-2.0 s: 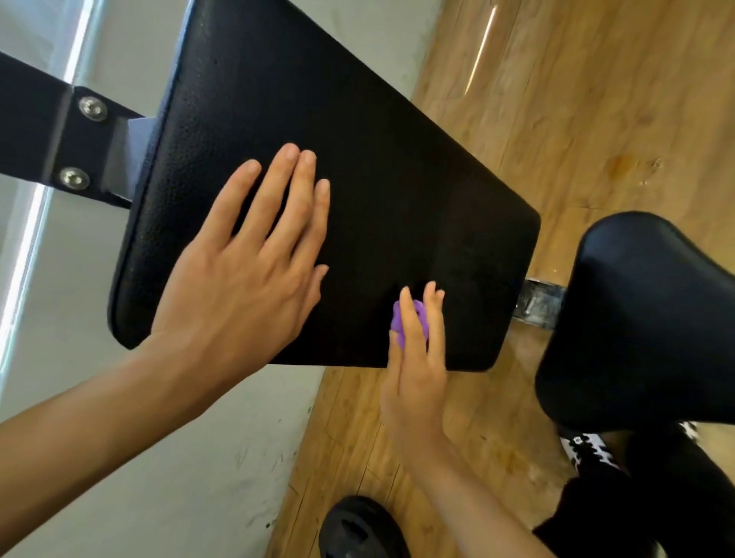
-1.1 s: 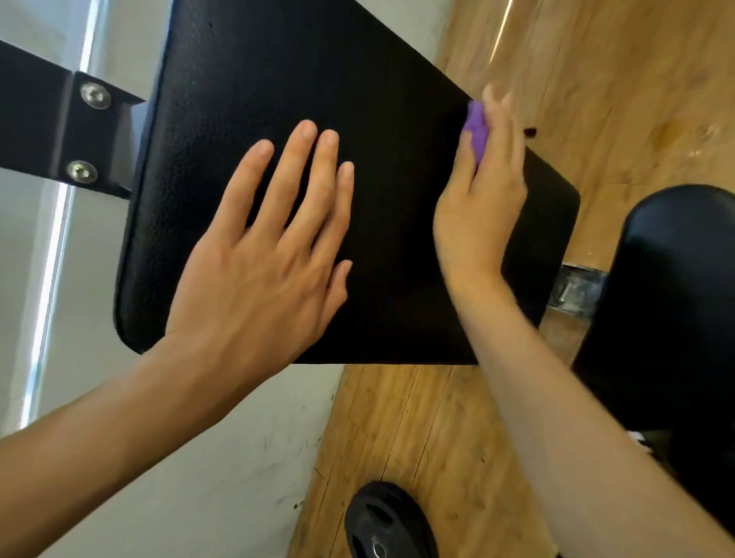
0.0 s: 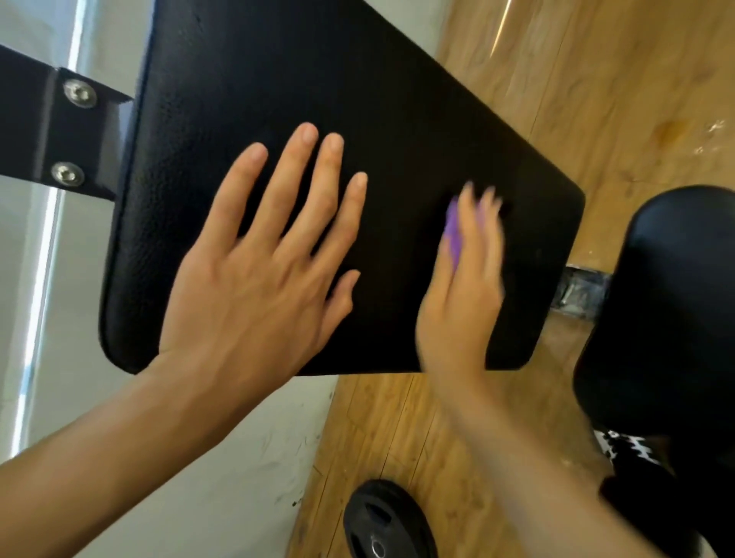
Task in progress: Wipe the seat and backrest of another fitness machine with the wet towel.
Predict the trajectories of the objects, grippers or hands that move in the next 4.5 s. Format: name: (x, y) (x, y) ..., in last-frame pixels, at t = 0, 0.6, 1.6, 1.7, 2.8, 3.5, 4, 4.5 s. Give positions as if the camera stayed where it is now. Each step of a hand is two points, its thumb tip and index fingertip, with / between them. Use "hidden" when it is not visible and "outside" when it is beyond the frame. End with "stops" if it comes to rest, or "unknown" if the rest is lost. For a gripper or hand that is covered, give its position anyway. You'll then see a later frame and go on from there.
purple and dark gray towel: (459, 230) (464, 255) (518, 186) (540, 144) (530, 136) (470, 307) (487, 234) (484, 233)
left hand: (360, 256)/(355, 145) (418, 248)/(423, 147) (461, 244)/(472, 137) (461, 245)/(472, 141) (463, 240)/(472, 137) (454, 235)/(466, 139) (454, 241)/(466, 144) (459, 242)/(471, 149)
right hand: (447, 248)/(470, 196) (443, 260)/(476, 203) (513, 174)/(538, 130) (529, 133)/(550, 95) (518, 141)/(534, 96) (453, 307)/(473, 262) (472, 245)/(493, 198) (470, 245)/(485, 194)

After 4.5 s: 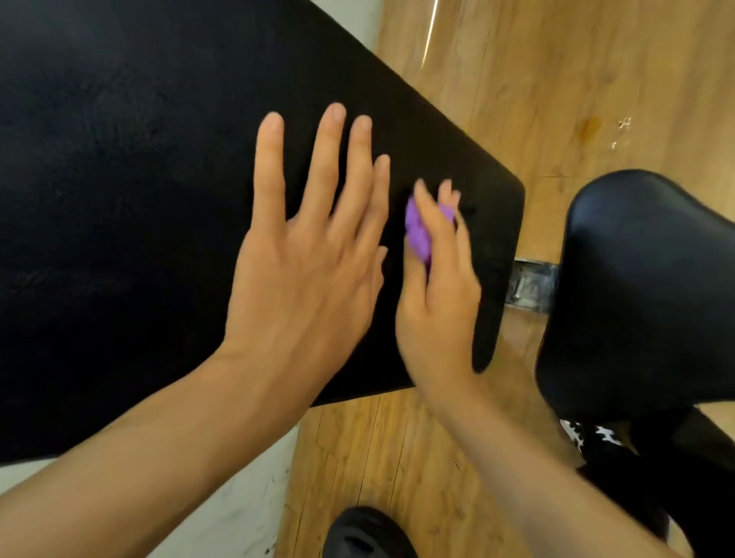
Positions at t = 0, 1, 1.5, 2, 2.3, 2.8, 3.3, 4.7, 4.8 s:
purple and dark gray towel: (425, 227) (436, 268) (449, 242) (467, 208) (482, 177) (474, 213) (479, 198) (470, 343) (494, 273)
left hand: (395, 237)/(393, 125) (403, 238)/(405, 126) (404, 244)/(408, 134) (407, 246)/(415, 134) (412, 243)/(421, 128) (410, 245)/(424, 130) (448, 254)/(456, 158) (456, 262)/(464, 166) (463, 257)/(473, 159)
right hand: (412, 242)/(421, 183) (420, 286)/(440, 222) (433, 259)/(450, 203) (449, 219)/(470, 169) (475, 176)/(498, 130) (462, 215)/(485, 165) (463, 208)/(502, 156) (447, 356)/(469, 299) (471, 280)/(495, 225)

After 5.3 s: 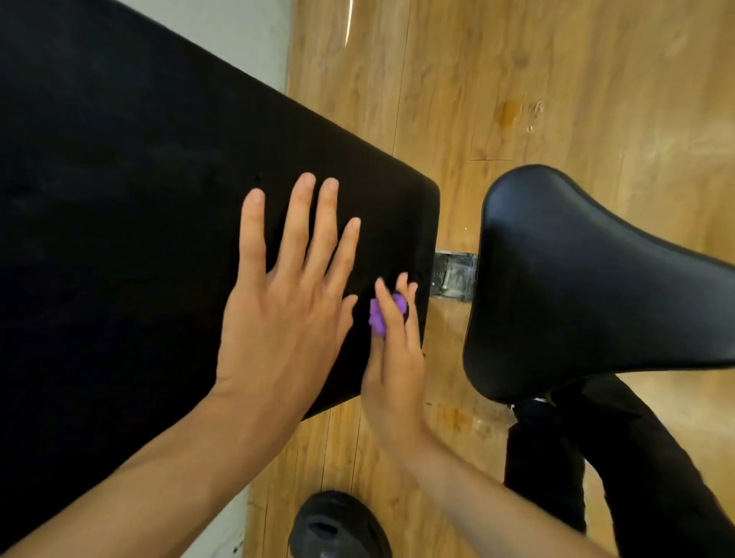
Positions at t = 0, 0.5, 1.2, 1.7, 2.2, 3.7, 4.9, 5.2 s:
purple and dark gray towel: (386, 313) (380, 362) (410, 274) (438, 172) (435, 160) (446, 210) (446, 233) (427, 331)
left hand: (361, 288)/(360, 195) (358, 287)/(358, 198) (384, 281)/(389, 198) (396, 292)/(396, 212) (395, 287)/(397, 212) (402, 296)/(411, 228) stops
right hand: (366, 324)/(376, 270) (368, 375)/(377, 322) (397, 290)/(406, 241) (429, 182)/(434, 145) (430, 165)/(431, 133) (442, 216)/(443, 198) (428, 215)/(421, 218) (409, 317)/(416, 302)

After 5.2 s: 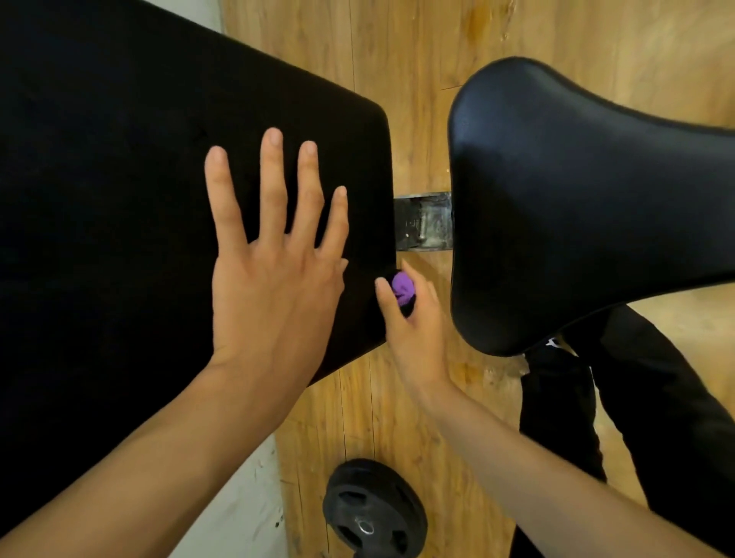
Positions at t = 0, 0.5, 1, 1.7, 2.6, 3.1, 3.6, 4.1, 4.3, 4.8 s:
purple and dark gray towel: (403, 291) (392, 216) (379, 127) (379, 215) (350, 185) hidden outside outside outside hidden
right hand: (377, 278)/(387, 259) (398, 239)/(379, 271) (367, 141)/(385, 95) (368, 216)/(383, 163) (330, 190)/(357, 139) unknown

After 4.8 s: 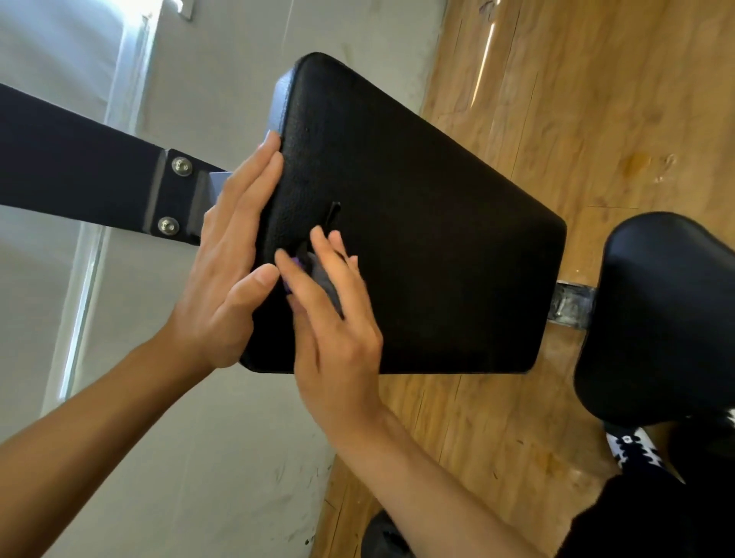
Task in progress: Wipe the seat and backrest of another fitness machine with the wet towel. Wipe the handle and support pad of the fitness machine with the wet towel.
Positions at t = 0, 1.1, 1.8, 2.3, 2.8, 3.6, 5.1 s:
purple and dark gray towel: (315, 277) (295, 267) (370, 195) (477, 256) (489, 284) hidden outside
left hand: (285, 241)/(278, 160) (250, 230)/(269, 161) (283, 262)/(280, 157) (287, 264)/(285, 165) (342, 361)/(295, 319) unknown
right hand: (302, 289)/(293, 251) (280, 283)/(272, 233) (367, 210)/(363, 165) (471, 258)/(475, 230) (442, 319)/(443, 276) unknown

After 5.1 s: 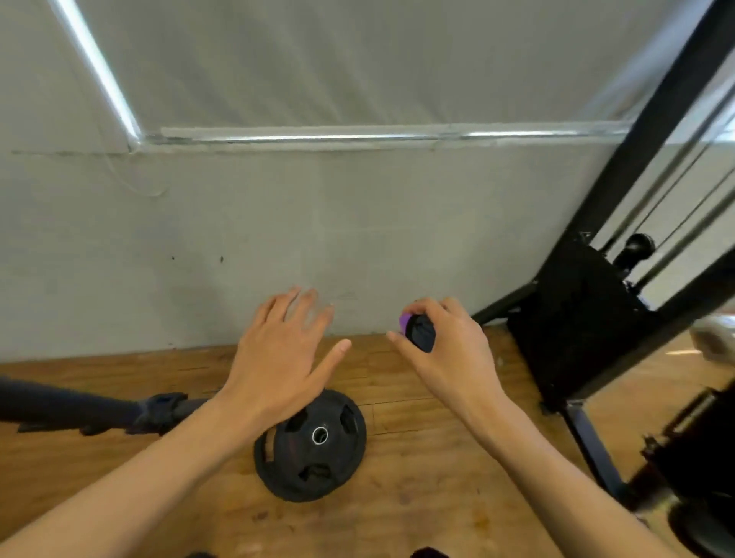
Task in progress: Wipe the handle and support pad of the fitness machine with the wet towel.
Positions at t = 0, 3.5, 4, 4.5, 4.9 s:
purple and dark gray towel: (417, 330) (732, 435) outside outside outside
left hand: (348, 335)/(324, 319) outside outside outside outside
right hand: (387, 332)/(404, 314) (722, 436)/outside outside outside outside

